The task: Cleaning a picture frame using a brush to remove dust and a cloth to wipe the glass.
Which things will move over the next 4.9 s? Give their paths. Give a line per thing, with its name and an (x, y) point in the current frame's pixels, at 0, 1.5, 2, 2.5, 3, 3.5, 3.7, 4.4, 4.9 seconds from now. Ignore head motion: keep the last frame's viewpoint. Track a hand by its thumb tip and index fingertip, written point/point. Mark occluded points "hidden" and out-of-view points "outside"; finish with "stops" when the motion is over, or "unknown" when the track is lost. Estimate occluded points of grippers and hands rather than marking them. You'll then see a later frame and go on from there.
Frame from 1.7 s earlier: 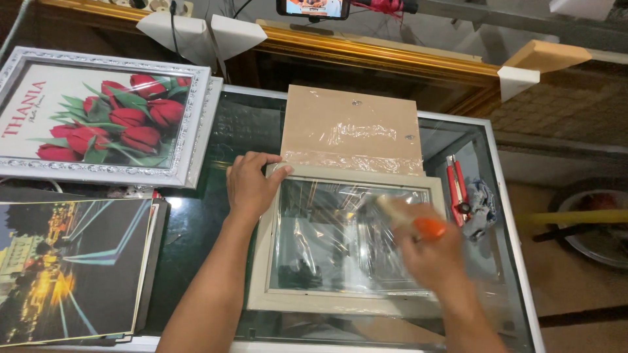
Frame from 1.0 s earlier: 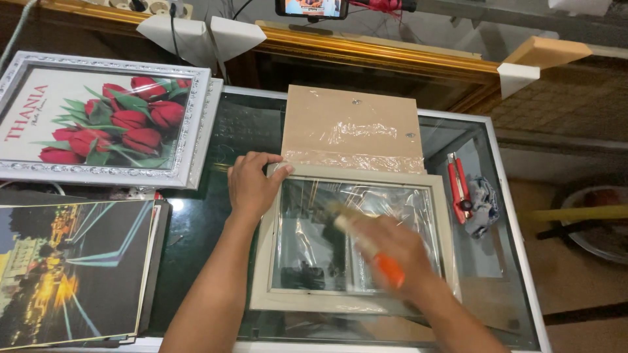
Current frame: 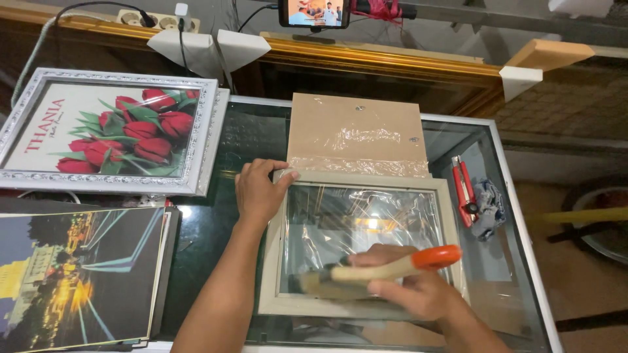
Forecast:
paintbrush with orange-tipped handle: (373, 273) (345, 207) (365, 216) (492, 206) (403, 245) (347, 288) (433, 266) (384, 305) (338, 332)
left hand: (293, 175)/(286, 169) (275, 161)/(276, 156) (278, 161)/(279, 157) (288, 167)/(280, 161) (287, 168)/(280, 162) (287, 167)/(279, 161) (287, 168)/(279, 162) (296, 175)/(288, 169) (297, 175)/(287, 170)
right hand: (377, 281)/(359, 257) (337, 222)/(329, 201) (344, 227)/(348, 198) (477, 207)/(484, 190) (394, 250)/(395, 227) (347, 293)/(342, 262) (426, 278)/(420, 251) (389, 310)/(363, 290) (360, 331)/(330, 316)

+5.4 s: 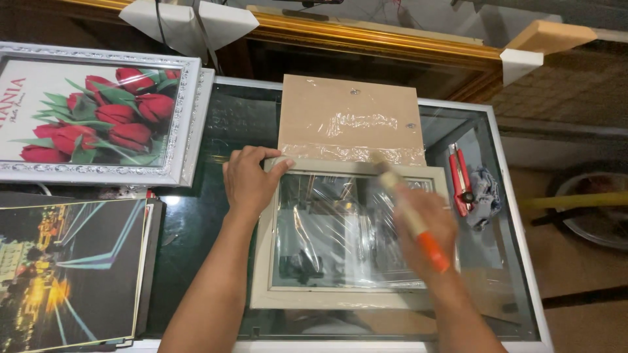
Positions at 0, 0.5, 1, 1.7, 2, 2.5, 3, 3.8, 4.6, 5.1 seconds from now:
paintbrush with orange-tipped handle: (406, 208) (467, 189) (353, 313) (315, 286) (390, 254) (387, 230) (523, 239) (505, 201) (441, 202) (480, 179)
right hand: (387, 212)/(392, 201) (458, 196)/(467, 174) (370, 317)/(350, 297) (329, 307)/(319, 290) (389, 257)/(399, 265) (403, 241)/(394, 235) (524, 214)/(518, 217) (505, 187)/(503, 198) (448, 203)/(448, 216) (476, 186)/(481, 177)

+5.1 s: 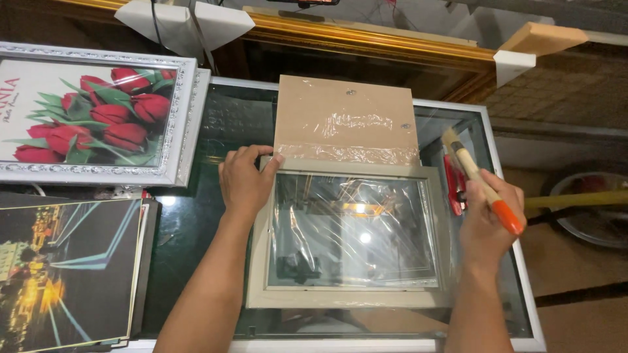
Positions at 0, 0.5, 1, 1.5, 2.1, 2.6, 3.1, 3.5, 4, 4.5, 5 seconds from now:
paintbrush with orange-tipped handle: (477, 178) (427, 234) (349, 297) (393, 206) (357, 306) (369, 248) (428, 201) (411, 231) (336, 317) (377, 216) (313, 223)
left hand: (278, 159)/(270, 155) (276, 159)/(269, 154) (277, 160)/(269, 155) (278, 160)/(270, 155) (277, 161)/(270, 157) (279, 160)/(271, 156) (279, 161)/(271, 156) (277, 161)/(269, 156) (277, 160)/(270, 156) (269, 157)/(267, 148) (259, 151)/(263, 143)
right hand: (472, 186)/(477, 177) (459, 224)/(442, 220) (381, 303)/(356, 280) (379, 212)/(382, 201) (355, 313)/(341, 293) (364, 258)/(361, 246) (407, 205)/(409, 193) (409, 241)/(404, 219) (344, 325)/(323, 304) (364, 227)/(357, 208) (306, 244)/(293, 231)

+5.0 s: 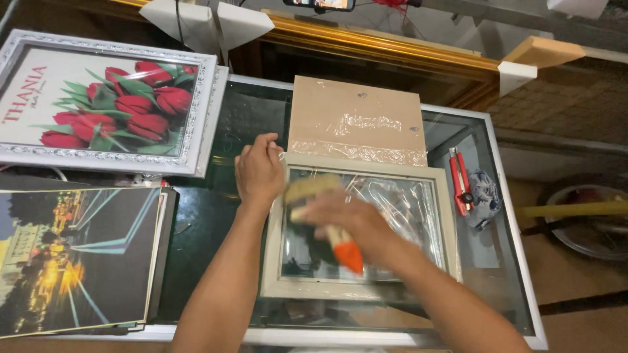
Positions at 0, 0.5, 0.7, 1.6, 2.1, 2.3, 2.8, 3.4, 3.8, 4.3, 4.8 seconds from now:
paintbrush with orange-tipped handle: (326, 218) (345, 178) (429, 178) (461, 205) (503, 231) (504, 186) (442, 247) (406, 233) (367, 242) (394, 204) (495, 219)
left hand: (272, 148)/(276, 141) (292, 151)/(280, 145) (294, 157)/(281, 146) (290, 155)/(280, 147) stops
right hand: (318, 238)/(307, 224) (340, 178)/(342, 163) (426, 183)/(419, 169) (448, 206)/(442, 195) (498, 216)/(493, 214) (501, 188)/(507, 170) (450, 244)/(432, 223) (410, 227)/(397, 207) (367, 241)/(360, 222) (392, 203)/(392, 185) (490, 210)/(485, 204)

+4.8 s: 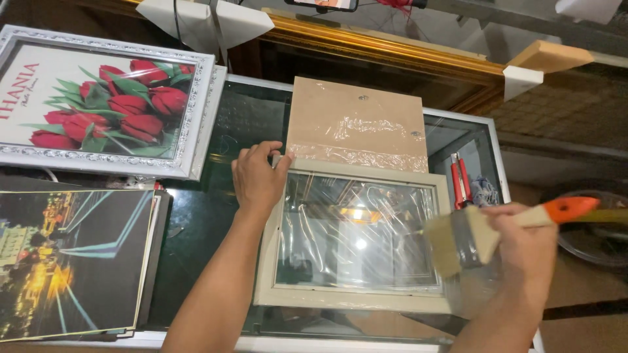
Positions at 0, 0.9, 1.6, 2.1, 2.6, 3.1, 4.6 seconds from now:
paintbrush with orange-tipped handle: (498, 227) (513, 203) (340, 211) (347, 217) (357, 194) (407, 158) (431, 192)
left hand: (289, 156)/(279, 147) (291, 155)/(278, 140) (332, 216)/(331, 206) (341, 226)/(345, 204) (348, 208)/(359, 182) (400, 182)/(407, 162) (431, 191)/(429, 175)
right hand: (494, 218)/(489, 212) (510, 207)/(522, 189) (391, 225)/(393, 198) (402, 342)/(373, 333) (383, 344)/(349, 320) (373, 340)/(343, 314) (364, 336)/(330, 309)

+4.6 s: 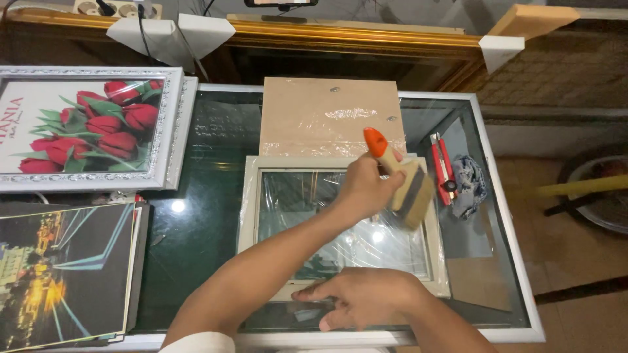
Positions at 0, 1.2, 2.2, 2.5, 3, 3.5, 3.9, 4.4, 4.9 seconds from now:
paintbrush with orange-tipped handle: (398, 177) (320, 198) (319, 204) (321, 183) (347, 218) (393, 180) (397, 144) (411, 176) (423, 193)
left hand: (397, 177)/(396, 161) (320, 198)/(323, 186) (315, 214)/(320, 204) (320, 186)/(315, 185) (349, 219)/(342, 215) (390, 195)/(396, 186) (390, 148)/(402, 139) (419, 175)/(415, 168) (424, 192)/(420, 191)

